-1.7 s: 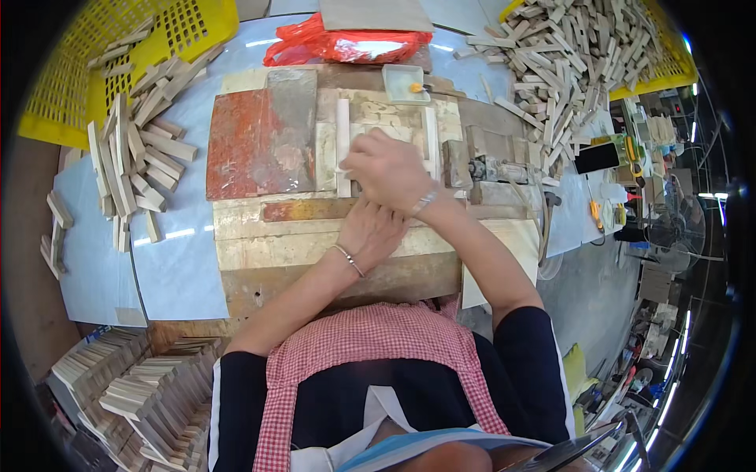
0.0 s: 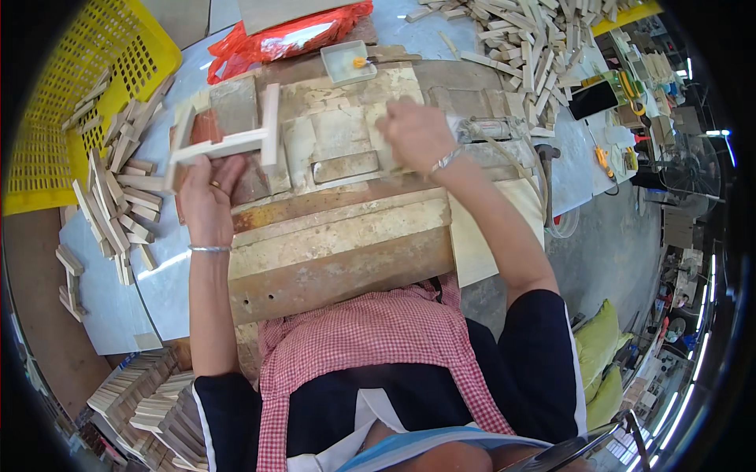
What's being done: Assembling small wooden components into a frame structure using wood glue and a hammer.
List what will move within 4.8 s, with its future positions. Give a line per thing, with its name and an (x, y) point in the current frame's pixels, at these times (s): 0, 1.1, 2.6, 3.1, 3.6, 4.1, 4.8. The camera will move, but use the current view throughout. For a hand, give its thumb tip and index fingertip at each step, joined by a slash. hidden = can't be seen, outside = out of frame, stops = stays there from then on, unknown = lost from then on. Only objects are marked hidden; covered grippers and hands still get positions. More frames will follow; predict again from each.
H-shaped wooden frame: (224, 143) (315, 143) (345, 149) (346, 143) (104, 137) (143, 446) (162, 442)
small white cloth: hidden (414, 95) hidden (510, 194) (486, 190) hidden hidden
left hand: (193, 154)/(209, 143) (321, 151)/(327, 132) (386, 206)/(363, 168) (375, 177)/(359, 141) (124, 170)/(111, 146) (149, 442)/(143, 446) (145, 407)/(126, 402)
right hand: (393, 142)/(389, 139) (398, 99)/(403, 88) (300, 147)/(300, 141) (504, 190)/(508, 182) (485, 190)/(489, 173) (428, 161)/(420, 148) (244, 183)/(237, 176)

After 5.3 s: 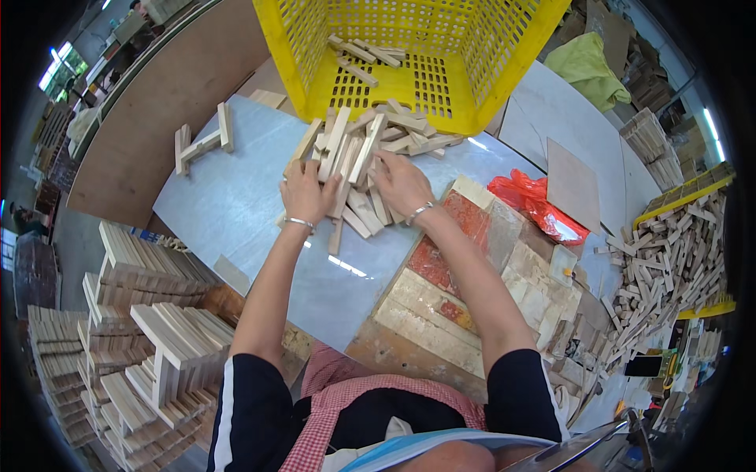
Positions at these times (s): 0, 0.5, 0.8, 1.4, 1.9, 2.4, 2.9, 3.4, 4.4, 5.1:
notched wooden strip: (334, 142) (313, 169) (406, 232) (457, 261) (475, 269) (469, 258) stops
notched wooden strip: hidden (404, 146) (483, 206) (480, 231) (489, 238) (473, 248) stops
notched wooden strip: hidden hidden hidden hidden hidden hidden hidden (374, 191) (466, 279) (461, 269)
notched wooden strip: hidden hidden hidden hidden hidden hidden hidden (468, 179) (477, 225) (471, 240)
left hand: (330, 177)/(315, 168) (312, 204)/(317, 208) (404, 261)/(399, 264) (444, 254)/(460, 244) (462, 250)/(469, 245) (439, 235)/(440, 223) (346, 186)/(329, 176) (362, 218)/(360, 202) (447, 281)/(461, 273) (444, 270)/(452, 258)
right hand: (374, 174)/(372, 158) (421, 163)/(429, 152) (492, 223)/(498, 209) (501, 255)/(502, 243) (516, 262)/(510, 245) (521, 252)/(515, 238) (376, 185)/(379, 174) (491, 193)/(480, 184) (468, 220)/(470, 196) (489, 247)/(489, 240)

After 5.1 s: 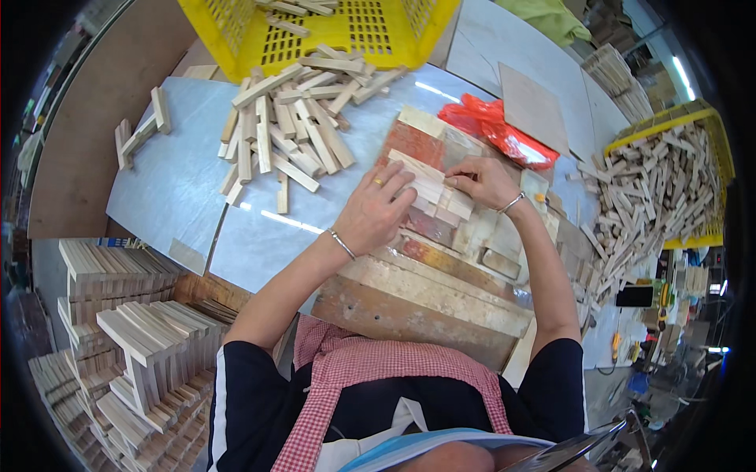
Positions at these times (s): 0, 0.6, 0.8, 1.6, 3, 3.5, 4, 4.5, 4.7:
notched wooden strip: hidden (284, 81) (268, 68) (366, 146) (416, 218) (412, 212) stops
notched wooden strip: hidden (331, 59) (329, 52) (468, 110) (441, 153) (434, 162) stops
notched wooden strip: hidden hidden hidden hidden hidden hidden hidden (343, 76) (349, 99)
notched wooden strip: hidden hidden hidden hidden hidden hidden (344, 62) (409, 47) (455, 83)
left hand: (404, 209)/(410, 194) (270, 92)/(263, 83) (265, 86)/(255, 85) (353, 164)/(348, 147) (398, 227)/(411, 218) (407, 225)/(413, 217) (352, 112)/(343, 97) (339, 108)/(338, 104) (332, 135)/(331, 125)
right hand: (451, 180)/(450, 173) (329, 70)/(331, 62) (343, 62)/(344, 52) (463, 114)/(459, 96) (475, 178)/(466, 166) (467, 168)/(459, 160) (350, 63)/(348, 53) (411, 48)/(426, 4) (457, 74)/(474, 42)

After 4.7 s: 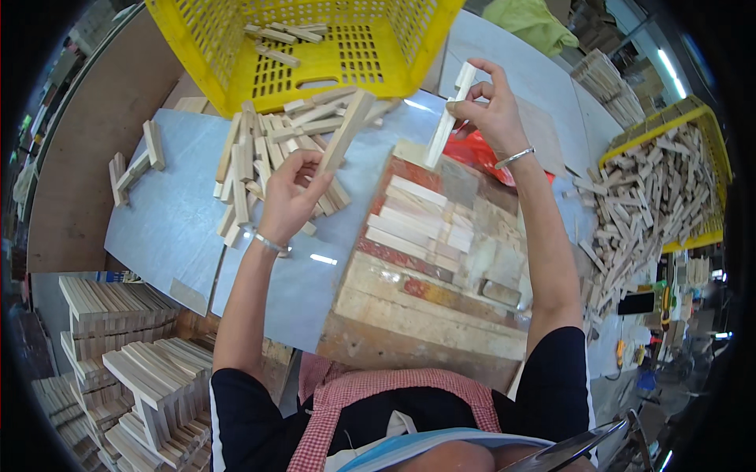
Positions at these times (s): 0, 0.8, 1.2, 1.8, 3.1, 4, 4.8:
notched wooden strip: (343, 137) (413, 275) (412, 257) stops
notched wooden strip: (450, 114) (439, 184) (437, 181) stops
notched wooden strip: hidden hidden hidden hidden (338, 228) (399, 258) (405, 261)
notched wooden strip: hidden hidden hidden hidden (455, 138) (435, 159) (439, 168)
left hand: (328, 174)/(326, 163) (376, 276)/(383, 265) (384, 256)/(393, 247) (333, 172)/(329, 164) (322, 209)/(326, 203) (386, 243)/(392, 270) (382, 140)/(389, 132)
right hand: (452, 105)/(467, 68) (472, 204)/(470, 186) (471, 197)/(463, 183) (415, 129)/(405, 122) (480, 142)/(464, 145) (448, 165)/(447, 160) (496, 176)/(481, 159)

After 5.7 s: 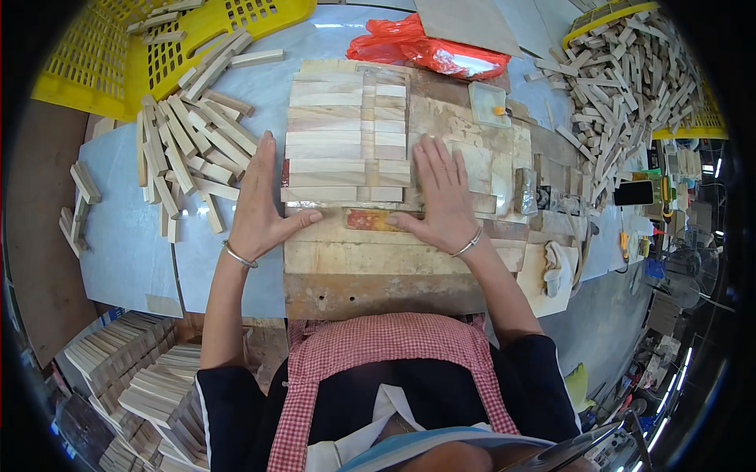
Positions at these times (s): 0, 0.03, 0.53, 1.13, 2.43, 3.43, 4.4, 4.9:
notched wooden strip: (347, 113) (347, 113) (348, 113) (362, 114) stops
notched wooden strip: (347, 101) (347, 101) (349, 101) (363, 103) stops
wooden-handled glue brush: (517, 116) (517, 116) (517, 116) (517, 116) (517, 116) (523, 115) (487, 51) (493, 50)
left hand: (321, 214)/(273, 135) (322, 214)/(275, 136) (333, 210)/(283, 132) (305, 147)/(280, 106) (344, 118)/(326, 80) (342, 116)/(327, 80) unknown
right hand: (392, 213)/(425, 142) (387, 214)/(421, 144) (372, 209)/(415, 142) (378, 162)/(420, 102) (353, 99)/(346, 76) (535, 120)/(534, 116) (479, 47)/(474, 50) (487, 42)/(477, 48)

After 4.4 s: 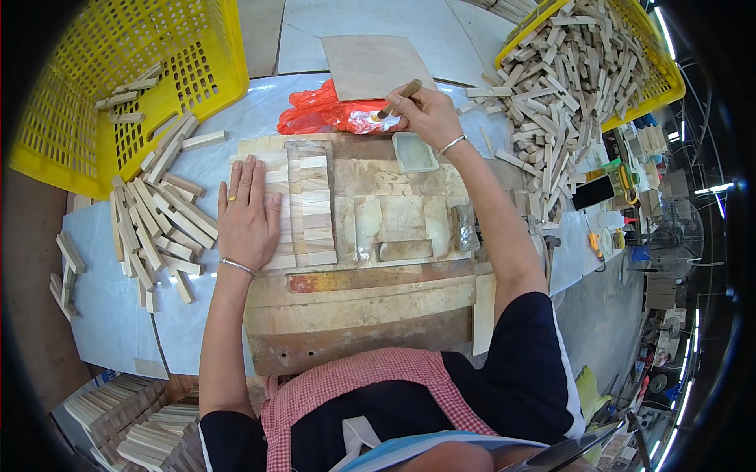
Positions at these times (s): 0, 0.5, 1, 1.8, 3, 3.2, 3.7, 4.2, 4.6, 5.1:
wooden-handled glue brush: (398, 100) (407, 97) (411, 100) (383, 106) (303, 164) (311, 242) (295, 186) (310, 237) (412, 97) (387, 97)
right hand: (394, 97)/(392, 100) (402, 89)/(396, 97) (411, 89)/(400, 97) (394, 94)/(382, 103) (307, 165)/(302, 161) (320, 238)/(311, 234) (304, 183)/(312, 186) (318, 237)/(310, 228) (416, 88)/(413, 94) (401, 78)/(391, 91)

